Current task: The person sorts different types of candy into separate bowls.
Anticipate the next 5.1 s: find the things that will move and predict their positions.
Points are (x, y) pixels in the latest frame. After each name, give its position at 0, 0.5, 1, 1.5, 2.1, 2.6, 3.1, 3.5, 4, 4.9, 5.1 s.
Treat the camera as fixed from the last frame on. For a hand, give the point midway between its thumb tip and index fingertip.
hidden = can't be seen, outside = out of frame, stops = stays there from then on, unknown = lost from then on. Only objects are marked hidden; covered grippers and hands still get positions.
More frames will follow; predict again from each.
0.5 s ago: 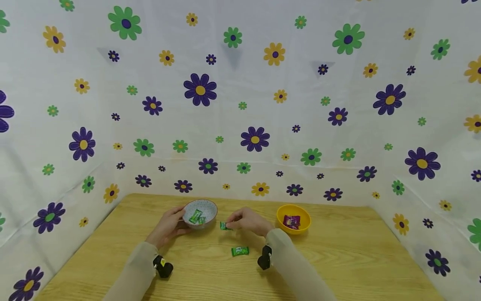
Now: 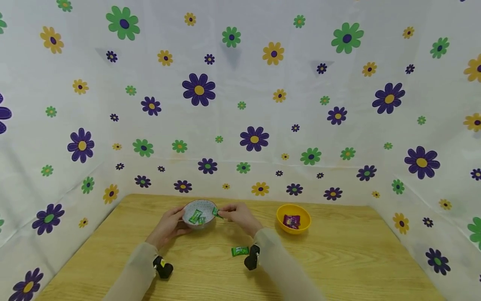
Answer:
green wrapped candy: (216, 212) (205, 210) (206, 218) stops
right hand: (213, 208) (202, 205) (207, 207) (212, 213) (226, 230) (230, 237) stops

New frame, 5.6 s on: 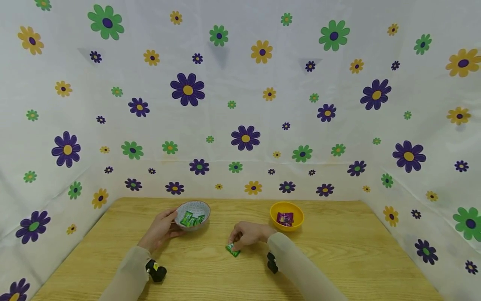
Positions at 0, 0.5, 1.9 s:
green wrapped candy: (233, 250) (230, 247) (202, 219)
right hand: (225, 241) (223, 238) (199, 212)

